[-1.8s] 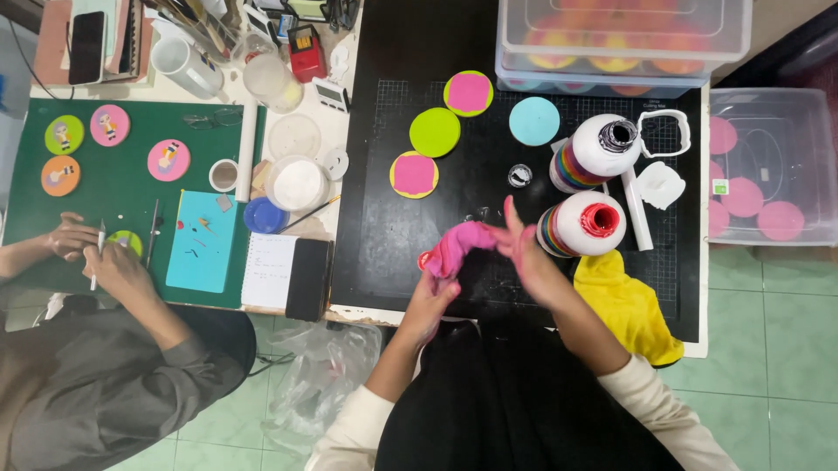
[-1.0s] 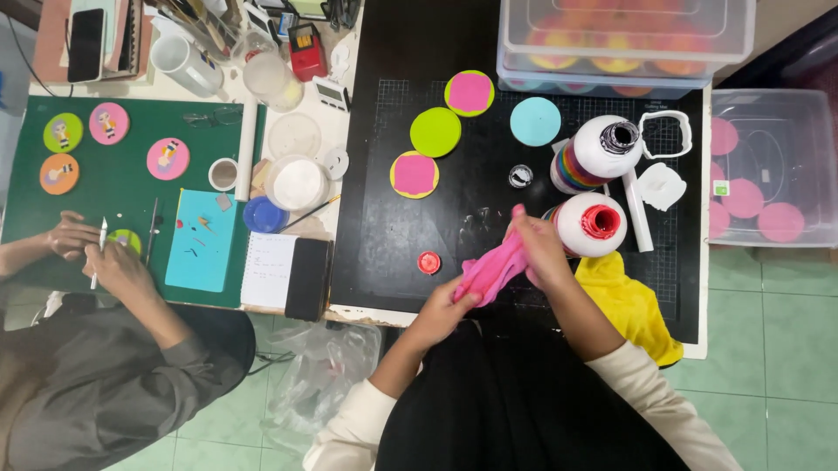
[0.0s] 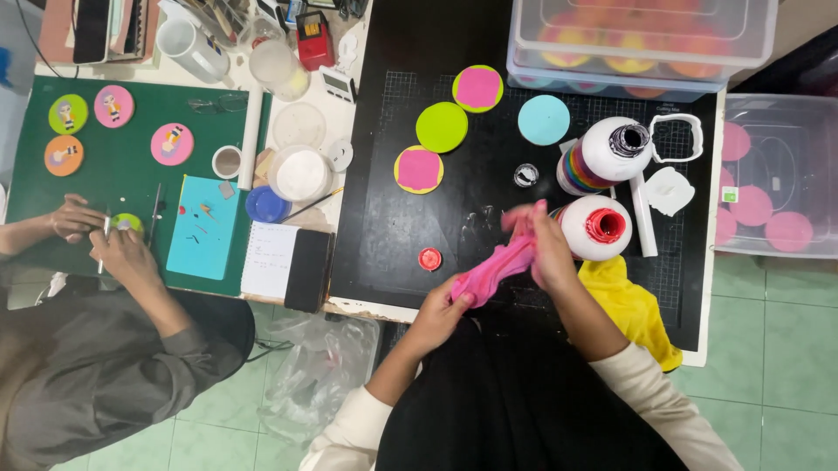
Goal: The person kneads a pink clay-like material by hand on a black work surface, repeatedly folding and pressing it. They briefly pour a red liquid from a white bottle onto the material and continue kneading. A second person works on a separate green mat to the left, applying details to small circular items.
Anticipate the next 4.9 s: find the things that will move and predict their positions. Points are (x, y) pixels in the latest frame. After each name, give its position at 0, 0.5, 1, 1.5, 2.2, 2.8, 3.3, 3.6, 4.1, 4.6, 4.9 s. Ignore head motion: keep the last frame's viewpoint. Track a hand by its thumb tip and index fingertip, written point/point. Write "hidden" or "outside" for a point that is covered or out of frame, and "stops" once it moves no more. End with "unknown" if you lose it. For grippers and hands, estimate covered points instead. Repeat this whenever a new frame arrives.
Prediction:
pink clay lump: (495, 270) (485, 258) (473, 253) (478, 267) (442, 249) (494, 276) (460, 240) (491, 269) (466, 239) (466, 248) (460, 249)
left hand: (473, 289)/(481, 281) (482, 254)/(468, 239) (473, 308)/(463, 255) (482, 270)/(488, 263) (450, 255)/(429, 229) (482, 297)/(485, 289) (472, 247)/(445, 222) (495, 273)/(495, 276) (458, 279)/(428, 238) (465, 253)/(455, 232) (467, 250)/(457, 237)
right hand: (543, 201)/(505, 220) (471, 294)/(471, 239) (572, 194)/(516, 179) (467, 272)/(467, 251) (514, 301)/(464, 244) (522, 211)/(506, 248) (511, 280)/(494, 224) (477, 277)/(479, 246) (566, 253)/(535, 191) (481, 272)/(492, 213) (469, 294)/(466, 252)

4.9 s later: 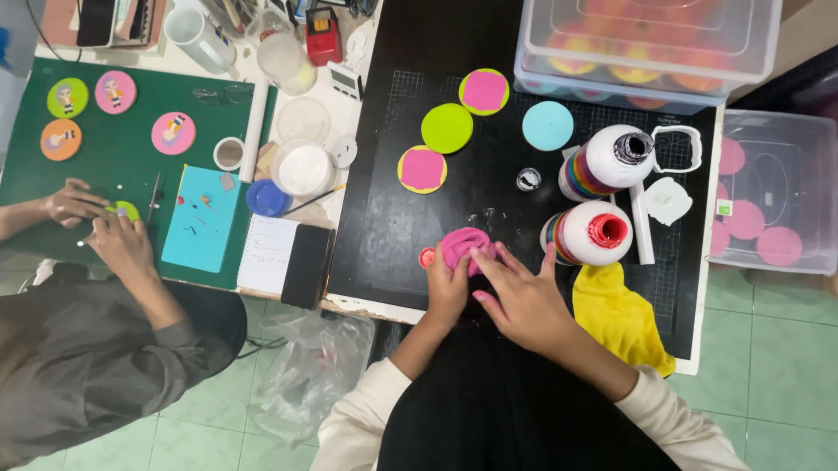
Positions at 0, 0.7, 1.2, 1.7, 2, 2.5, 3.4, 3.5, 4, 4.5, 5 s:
pink clay lump: (465, 249) (492, 281) (466, 235) (480, 269) (489, 248) (476, 248) (460, 233) (467, 242) (500, 268) (476, 225) (495, 259)
left hand: (471, 251)/(461, 237) (472, 307)/(472, 296) (466, 243)/(449, 223) (489, 265)/(485, 270) (473, 296)/(455, 252) (465, 243)/(469, 222) (456, 237)/(440, 221) (462, 252)/(444, 220) (505, 275)/(502, 267) (478, 238)/(447, 206) (478, 238)/(457, 195)
right hand: (474, 293)/(472, 251) (511, 231)/(508, 245) (517, 252)/(507, 203) (484, 237)/(486, 243) (582, 199)/(540, 176) (510, 275)/(507, 226) (475, 292)/(461, 244) (488, 278)/(481, 220) (505, 218)/(503, 246) (462, 334)/(492, 270) (532, 242)/(497, 193)

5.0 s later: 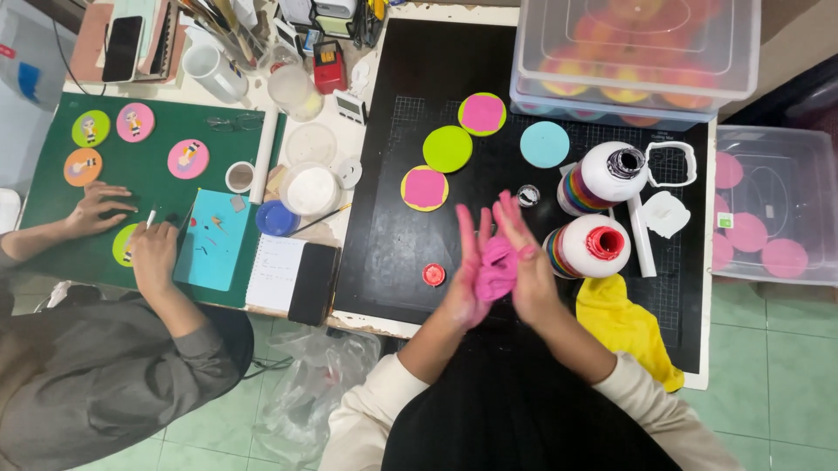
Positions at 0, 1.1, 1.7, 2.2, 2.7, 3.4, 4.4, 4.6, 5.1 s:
pink clay lump: (495, 268) (499, 280) (476, 269) (477, 259) (500, 262) (465, 273) (490, 277) (460, 275) (479, 305)
left hand: (478, 249)/(458, 209) (471, 309)/(481, 208) (515, 293)/(472, 243) (441, 263)/(447, 242) (484, 292)/(481, 257) (455, 311)/(454, 269) (478, 322)/(461, 272) (463, 278)/(463, 244) (477, 304)/(483, 284)
right hand: (529, 250)/(495, 206) (540, 274)/(526, 196) (511, 205)/(489, 172) (491, 275)/(506, 235) (502, 265)/(538, 213) (472, 267)/(483, 216) (521, 242)/(501, 219) (462, 330)/(445, 269) (483, 257)/(485, 287)

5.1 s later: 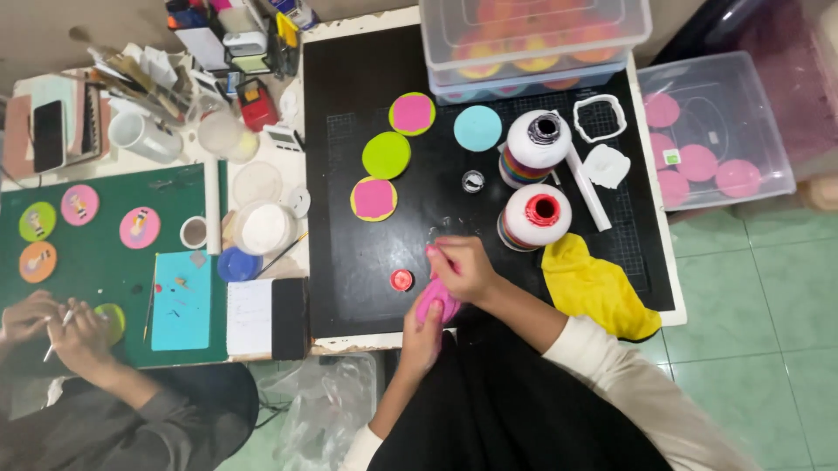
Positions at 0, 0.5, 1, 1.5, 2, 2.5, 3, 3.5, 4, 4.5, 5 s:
pink clay lump: (437, 301) (422, 248) (431, 279) (398, 304) (427, 292) (415, 285) (392, 268) (408, 258) (433, 261) (410, 270) (417, 260)
left hand: (437, 299)/(440, 279) (432, 268)/(417, 226) (395, 256)/(402, 215) (315, 276)/(307, 192) (388, 307)/(366, 223) (355, 267)/(352, 216) (322, 249)/(309, 230) (417, 282)/(394, 255) (411, 346)/(394, 295) (419, 283)/(405, 260) (422, 306)/(408, 260)
right hand: (426, 254)/(437, 282) (422, 321)/(411, 270) (442, 250)/(414, 230) (421, 348)/(422, 258) (428, 288)/(423, 212) (434, 272)/(419, 221) (393, 277)/(394, 234) (411, 274)/(418, 210) (474, 196)/(460, 177) (415, 292)/(417, 231) (433, 247)/(430, 193)

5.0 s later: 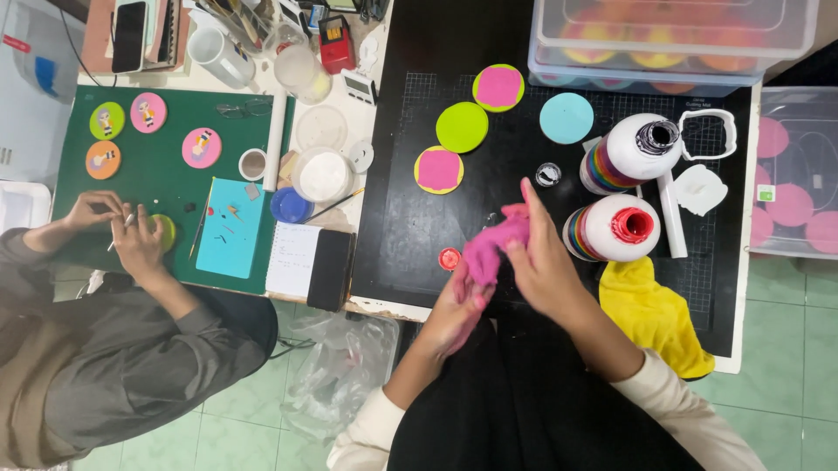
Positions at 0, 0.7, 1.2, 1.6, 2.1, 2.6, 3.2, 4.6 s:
pink clay lump: (492, 249) (500, 271) (516, 270) (519, 248) (511, 259) (496, 268) (490, 291) (424, 290)
left hand: (488, 297)/(476, 245) (523, 318)/(490, 222) (494, 342)/(507, 232) (422, 302)/(397, 217) (465, 265)/(489, 206) (524, 275)/(496, 213) (500, 331)/(487, 224) (377, 239)/(412, 184)
right hand: (516, 240)/(528, 182) (500, 281)/(501, 231) (519, 285)/(522, 234) (541, 239)/(535, 216) (540, 199)/(517, 159) (501, 298)/(503, 216) (503, 328)/(519, 199) (438, 354)/(423, 238)

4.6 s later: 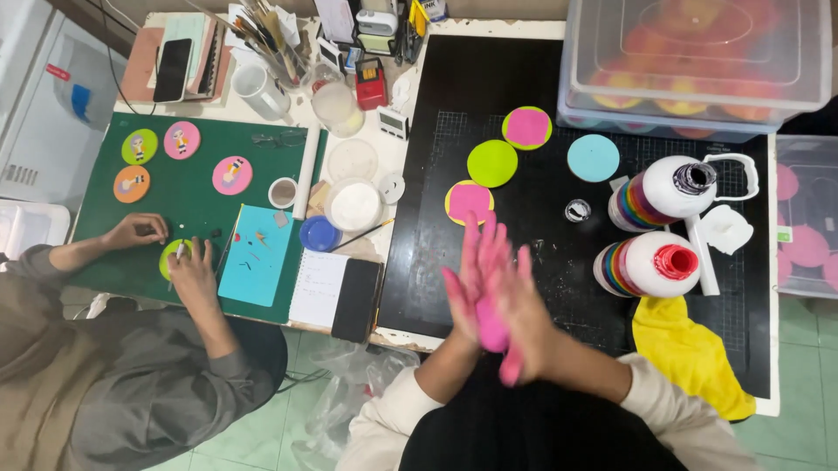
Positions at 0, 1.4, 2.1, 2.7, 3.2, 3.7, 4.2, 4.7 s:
pink clay lump: (491, 323) (494, 303) (529, 307) (538, 309) (501, 282) (529, 254) (498, 244) (502, 217)
left hand: (443, 271)/(471, 217) (410, 300)/(424, 228) (497, 302)/(498, 228) (519, 336)/(516, 241) (470, 236)/(476, 208) (525, 275)/(511, 229) (465, 211)/(450, 209) (389, 224)/(397, 216)
right hand: (511, 390)/(493, 270) (494, 353)/(502, 281) (581, 317)/(595, 214) (597, 308)/(553, 217) (523, 275)/(512, 240) (569, 200)/(562, 172) (522, 230)/(499, 224) (498, 210)/(513, 199)

